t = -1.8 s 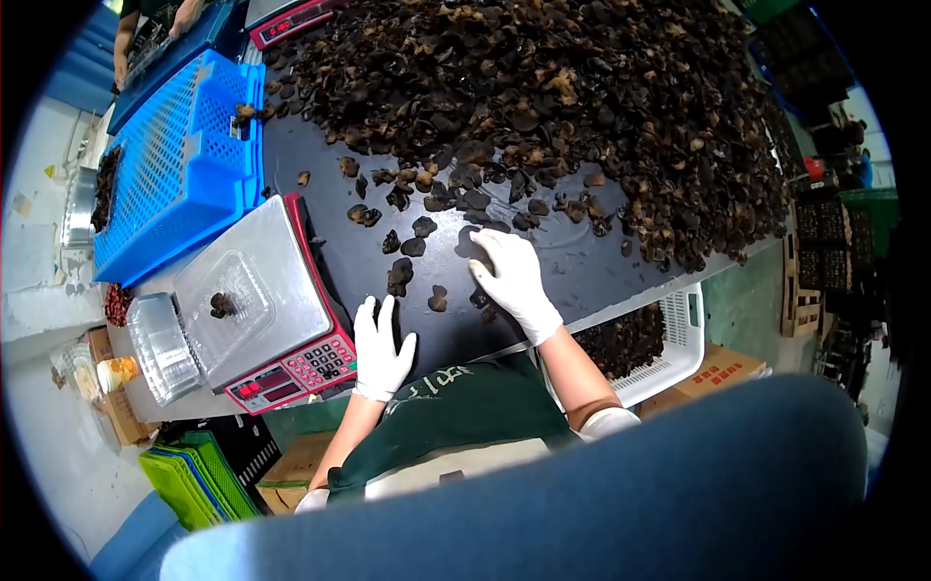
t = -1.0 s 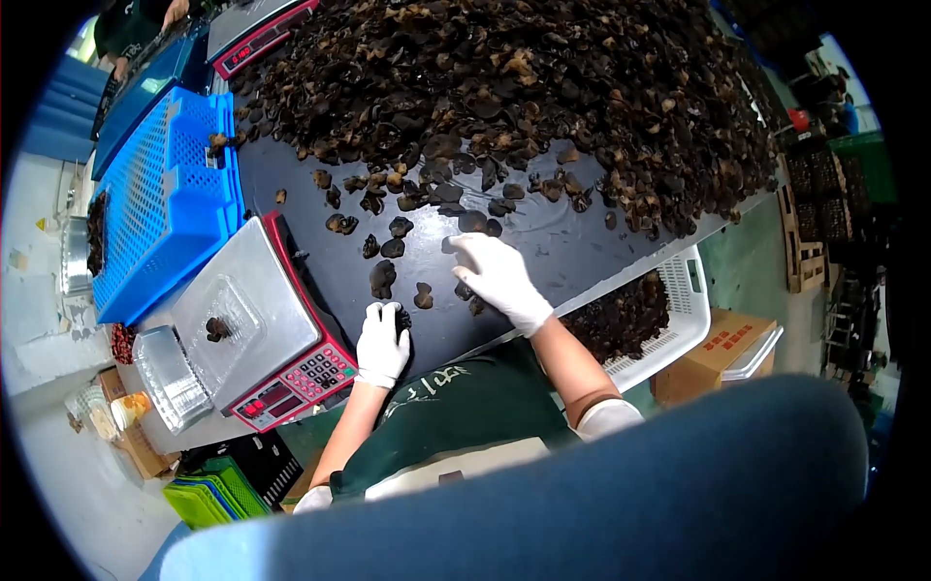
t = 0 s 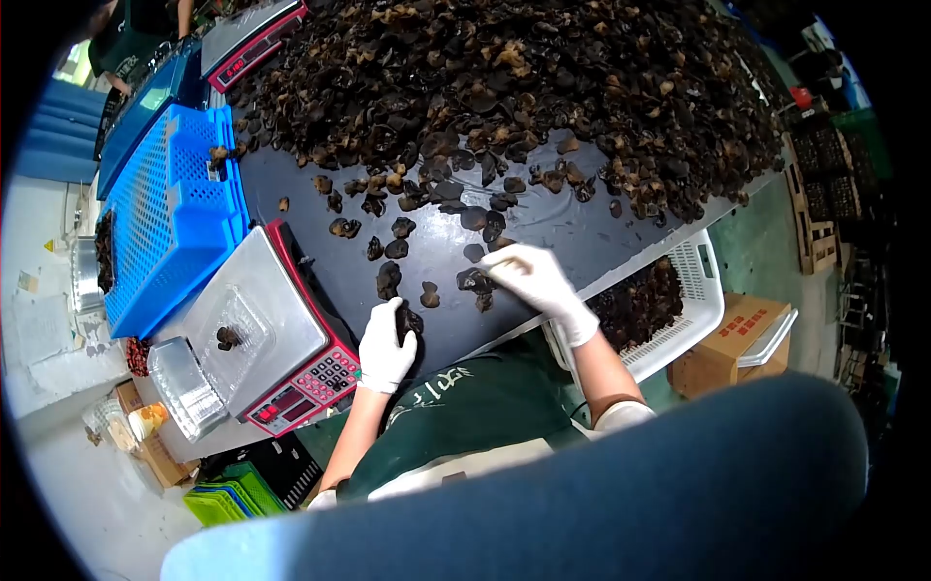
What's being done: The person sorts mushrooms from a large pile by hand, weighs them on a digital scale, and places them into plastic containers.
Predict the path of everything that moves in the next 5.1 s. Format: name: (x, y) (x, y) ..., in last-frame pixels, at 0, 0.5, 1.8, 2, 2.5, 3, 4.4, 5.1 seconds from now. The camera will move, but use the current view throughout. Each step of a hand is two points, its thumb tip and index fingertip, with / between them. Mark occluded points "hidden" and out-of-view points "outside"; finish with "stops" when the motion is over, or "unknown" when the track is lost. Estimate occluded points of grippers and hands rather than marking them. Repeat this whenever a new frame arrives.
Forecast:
handful of dark mushrooms: hidden hidden (431, 273) (435, 266) (435, 266) (450, 266) (208, 365) (250, 328)
left hand: (409, 333)/(398, 300) (425, 347)/(418, 322) (418, 259)/(426, 240) (408, 323)/(403, 302) (404, 327)/(403, 319) (434, 295)/(392, 244) (213, 368)/(193, 354) (219, 361)/(192, 337)
right hand: (491, 275)/(486, 263) (412, 283)/(411, 272) (442, 273)/(435, 238) (485, 283)/(478, 259) (483, 315)/(479, 291) (508, 300)/(514, 239) (212, 359)/(194, 349) (310, 276)/(297, 238)

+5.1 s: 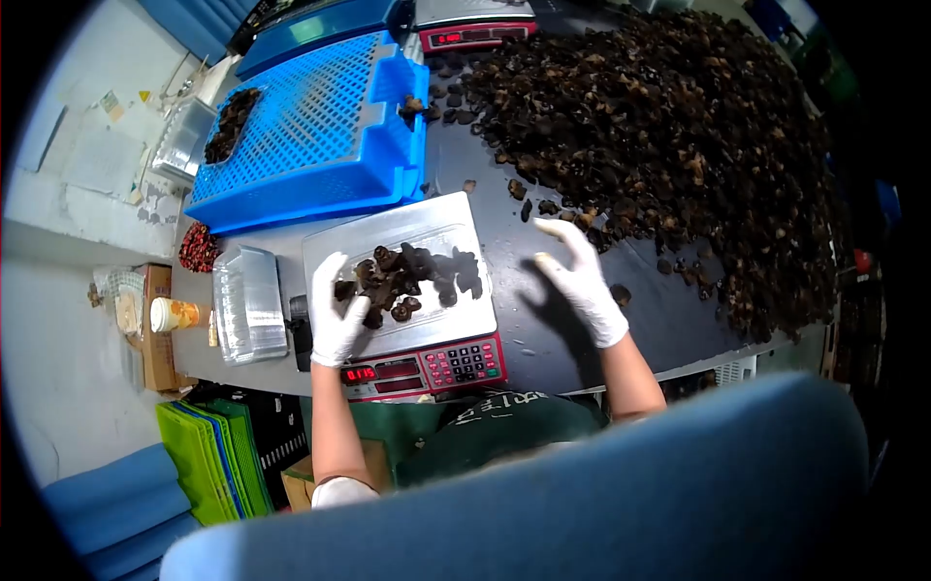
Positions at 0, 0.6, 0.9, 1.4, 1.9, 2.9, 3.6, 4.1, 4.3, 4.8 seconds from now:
handful of dark mushrooms: (403, 280) (403, 280) (403, 280) (403, 280) (403, 280) (403, 280) (403, 280) (383, 291) stops
small bunch of dark mushrooms: hidden hidden hidden hidden hidden (591, 223) (563, 345) (347, 293) hidden hidden
left hand: (367, 298)/(343, 258) (498, 328)/(507, 309) (561, 306)/(584, 311) (547, 244)/(548, 237) (558, 223)/(558, 211) (594, 230)/(595, 212) (569, 350)/(570, 333) (353, 291)/(341, 280) (358, 286)/(358, 266) (316, 297)/(309, 276)
right hand: (536, 264)/(539, 226) (573, 309)/(576, 292) (582, 317)/(580, 303) (560, 245)/(571, 206) (641, 244)/(641, 241) (631, 293)/(640, 285) (618, 217)/(619, 210) (394, 299)/(385, 282) (397, 314)/(373, 277) (454, 265)/(446, 235)

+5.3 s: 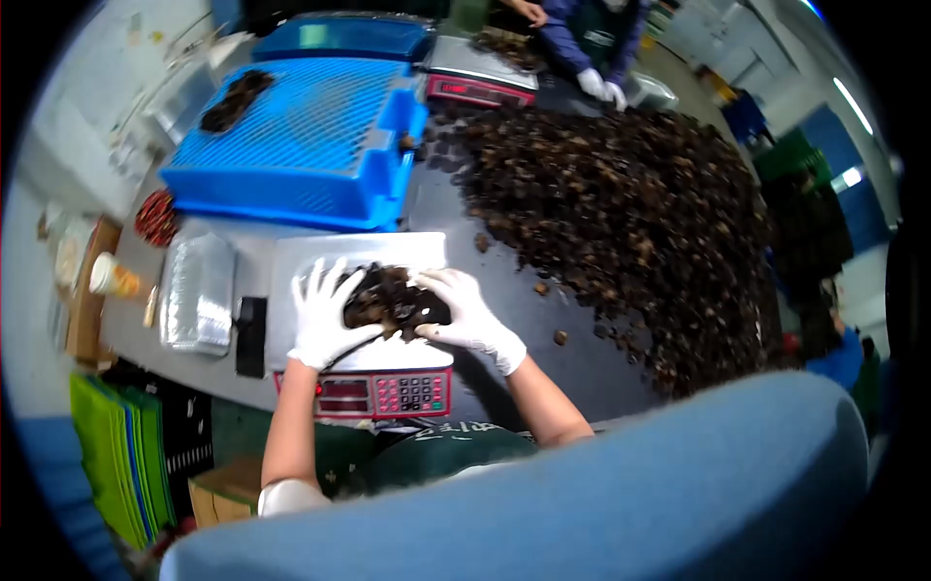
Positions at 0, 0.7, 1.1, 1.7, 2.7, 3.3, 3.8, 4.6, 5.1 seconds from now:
clear plastic container: (381, 302) (381, 302) (381, 302) (381, 302) (381, 302) (381, 302) (377, 311) (332, 190) (291, 102)
handful of dark mushrooms: (390, 302) (395, 308) (395, 308) (395, 308) (389, 309) (375, 310) (377, 312) (331, 190) (291, 102)
right hand: (424, 327)/(421, 278) (479, 251)/(488, 242) (455, 239)/(459, 235) (700, 349)/(683, 330) (432, 289)/(426, 269) (514, 295)/(516, 277) (456, 333)/(453, 307) (398, 182)/(397, 166) (439, 225)/(424, 221)

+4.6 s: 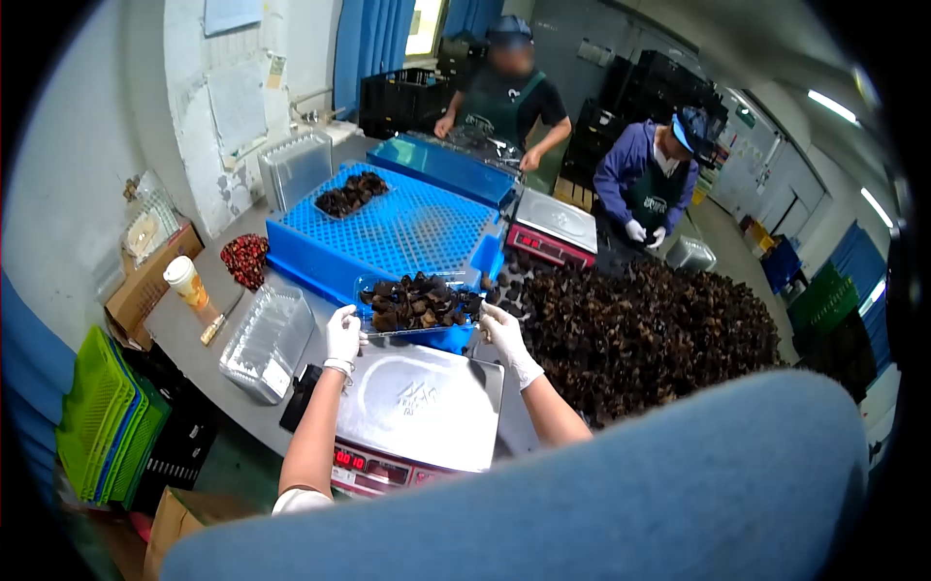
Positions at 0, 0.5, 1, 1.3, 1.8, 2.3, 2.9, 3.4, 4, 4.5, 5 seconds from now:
clear plastic container: (419, 305) (403, 217) stops
clear plastic container: hidden hidden (273, 335) (290, 328) (418, 397) (445, 409) (437, 414) (442, 413) (469, 416) (469, 416) hidden
handful of dark mushrooms: (419, 305) (403, 217) stops
left hand: (356, 316)/(354, 305) (361, 284)/(355, 265) (277, 339)/(275, 339) (276, 330)/(272, 328) (397, 406)/(399, 402) (437, 457)/(442, 451) (431, 451)/(436, 444) (431, 451)/(436, 441) (465, 453)/(473, 436) (539, 520)/(561, 496) (560, 505)/(575, 478)
right hand: (481, 316)/(481, 302) (507, 357)/(495, 352) (606, 449)/(598, 448) (612, 476)/(611, 470) (577, 457)/(582, 449) (560, 446)/(562, 438) (551, 432)/(555, 422) (503, 371)/(505, 365) (525, 421)/(529, 410) (634, 567)/(642, 563) (658, 494)/(674, 493)

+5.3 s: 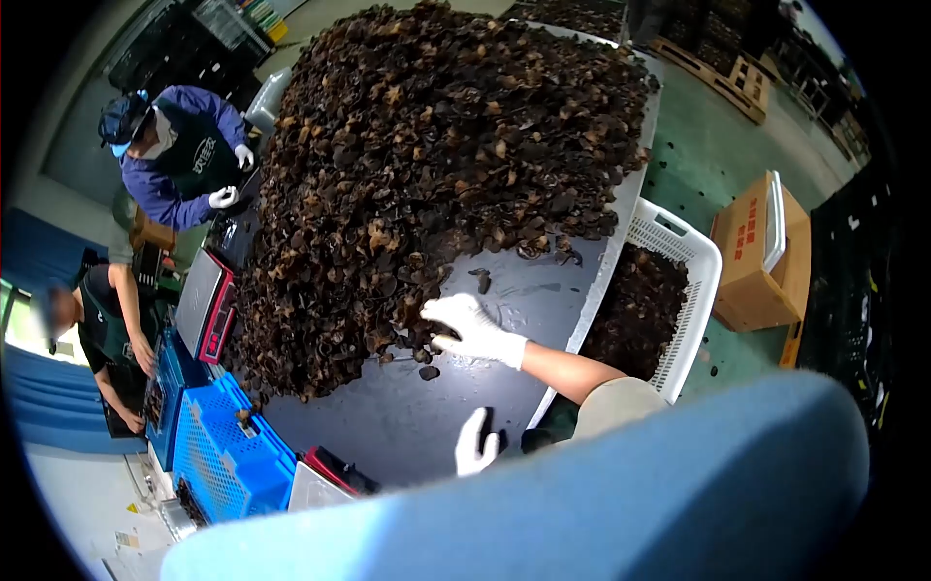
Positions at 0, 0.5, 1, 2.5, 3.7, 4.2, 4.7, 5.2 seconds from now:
left hand: (492, 436)/(481, 414) (473, 409)/(449, 389) (469, 403)/(443, 384) (473, 407)/(449, 385) (476, 407)/(453, 387) (478, 408)/(454, 393) (434, 436)/(428, 429) (454, 455)/(443, 445)
right hand: (442, 334)/(433, 309) (557, 205)/(580, 185) (419, 231)/(422, 201) (378, 230)/(382, 211) (380, 247)/(373, 221) (329, 379)/(300, 353) (424, 345)/(408, 334) (493, 428)/(472, 430)

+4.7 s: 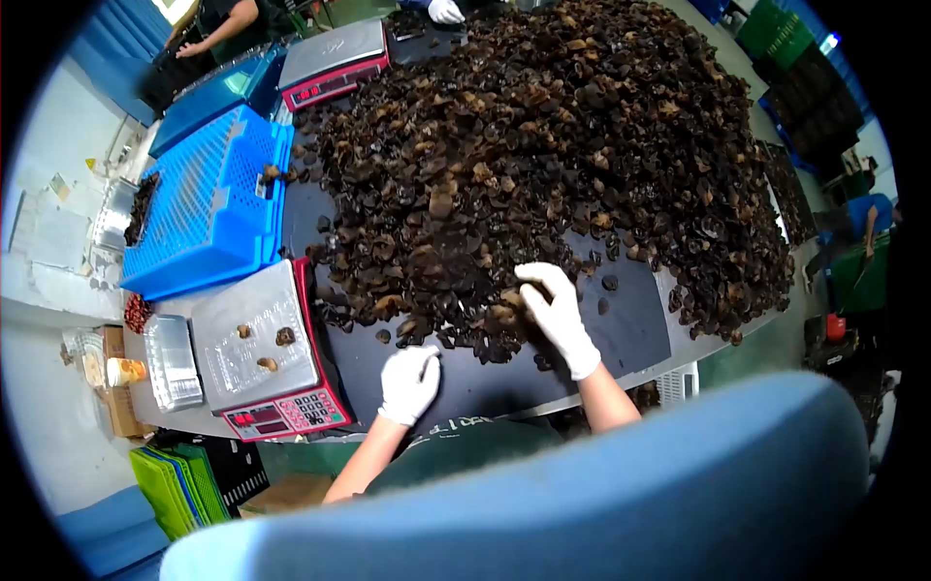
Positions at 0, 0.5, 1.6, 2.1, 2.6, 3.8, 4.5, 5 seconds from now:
left hand: (437, 360)/(438, 350) (426, 386)/(427, 370) (491, 368)/(495, 340) (420, 396)/(422, 372) (407, 396)/(384, 366) (393, 372)/(378, 351) (395, 365)/(383, 345) (417, 353)/(409, 329)
right hand: (519, 291)/(517, 270) (484, 399)/(472, 386) (584, 379)/(582, 364) (518, 356)/(524, 334) (551, 348)/(549, 338) (573, 354)/(564, 360) (534, 364)/(535, 352) (526, 335)/(526, 318)

